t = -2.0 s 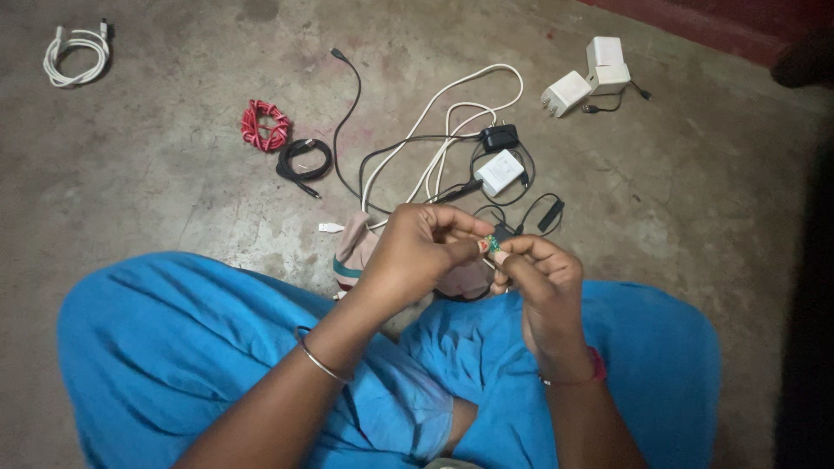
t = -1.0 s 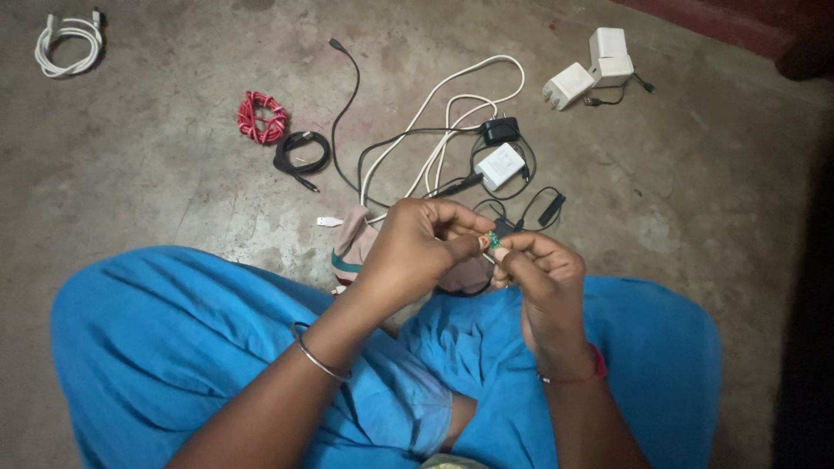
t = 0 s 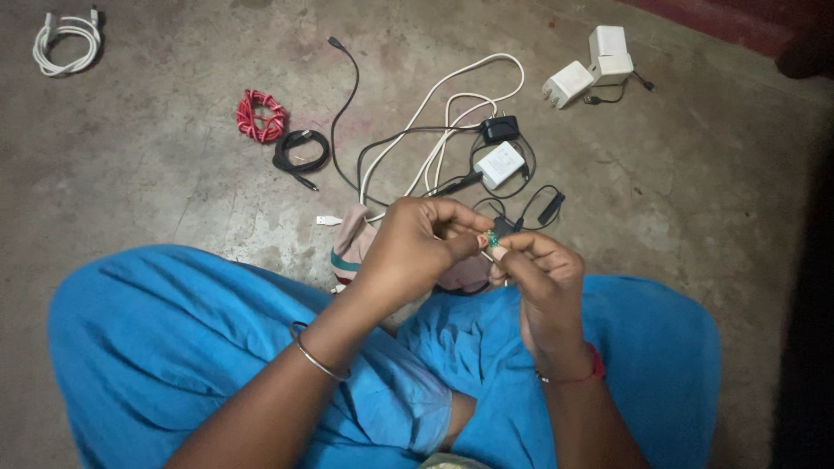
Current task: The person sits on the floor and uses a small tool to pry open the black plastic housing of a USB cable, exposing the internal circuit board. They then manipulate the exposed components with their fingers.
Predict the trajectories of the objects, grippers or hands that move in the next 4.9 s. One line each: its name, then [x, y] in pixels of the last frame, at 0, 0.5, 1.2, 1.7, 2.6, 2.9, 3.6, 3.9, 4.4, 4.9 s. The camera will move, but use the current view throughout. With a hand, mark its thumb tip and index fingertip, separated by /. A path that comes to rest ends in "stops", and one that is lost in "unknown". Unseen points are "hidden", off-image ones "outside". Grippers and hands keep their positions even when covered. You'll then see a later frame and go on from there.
small green circuit board: [493, 238] [492, 238] [486, 234] [487, 234] [487, 236] [488, 236] [487, 238] [487, 237] [515, 219] [537, 218]
left hand: [483, 241]/[487, 228] [481, 241]/[486, 228] [470, 229]/[478, 216] [471, 229]/[479, 216] [473, 232]/[482, 217] [472, 231]/[480, 217] [473, 232]/[481, 218] [472, 232]/[480, 218] [456, 286]/[434, 284] [508, 285]/[510, 289]
right hand: [502, 250]/[494, 245] [502, 250]/[494, 245] [502, 253]/[486, 249] [502, 252]/[488, 246] [502, 252]/[489, 246] [501, 254]/[488, 247] [502, 254]/[492, 246] [501, 253]/[489, 247] [525, 236]/[511, 234] [551, 240]/[535, 238]

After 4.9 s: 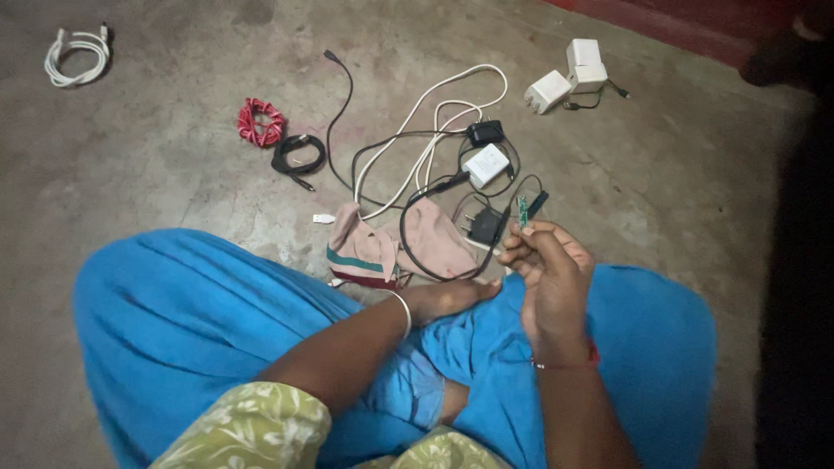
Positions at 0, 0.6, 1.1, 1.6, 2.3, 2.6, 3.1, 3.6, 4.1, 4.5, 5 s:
small green circuit board: [523, 211] [518, 211] [507, 219] [504, 214] [502, 214] [507, 208] [517, 209] [518, 208] [610, 197] [652, 226] [615, 213]
thin black cable: [520, 186] [512, 196] [523, 192] [526, 185] [523, 180] [501, 173] [500, 169] [500, 168] [475, 176] [501, 174] [492, 164]
left hand: [500, 281]/[504, 286] [481, 201]/[491, 201] [498, 212]/[506, 201] [495, 210]/[502, 197] [493, 208]/[501, 198] [497, 213]/[500, 189] [495, 209]/[503, 192] [496, 211]/[502, 196] [445, 182]/[443, 187] [497, 229]/[494, 217] [470, 197]/[472, 191]
right hand: [536, 231]/[521, 230] [537, 224]/[526, 225] [516, 233]/[505, 231] [513, 229]/[503, 228] [508, 231]/[500, 224] [518, 221]/[523, 210] [529, 220]/[538, 199] [528, 217]/[530, 202] [633, 202]/[634, 206] [676, 218]/[677, 217] [637, 198]/[634, 196]

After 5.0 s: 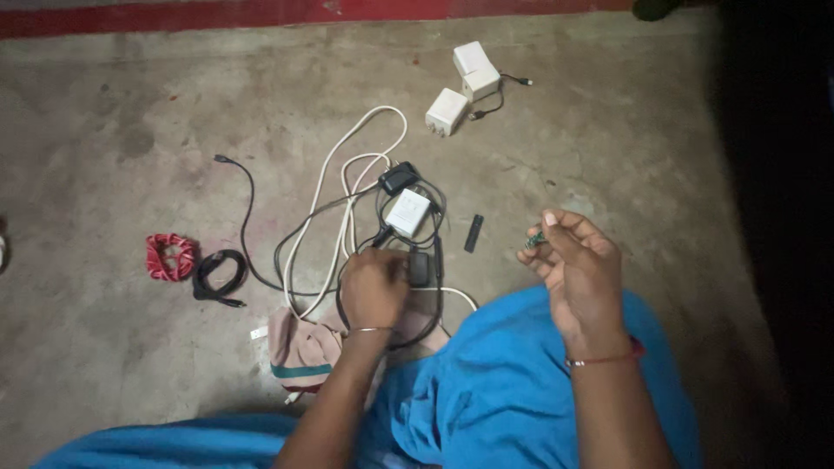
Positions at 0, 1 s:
small green circuit board: [536, 241] [505, 242]
thin black cable: [392, 242] [364, 239]
left hand: [403, 265]/[404, 257] [366, 263]/[354, 241]
right hand: [549, 220]/[547, 217] [513, 223]/[512, 220]

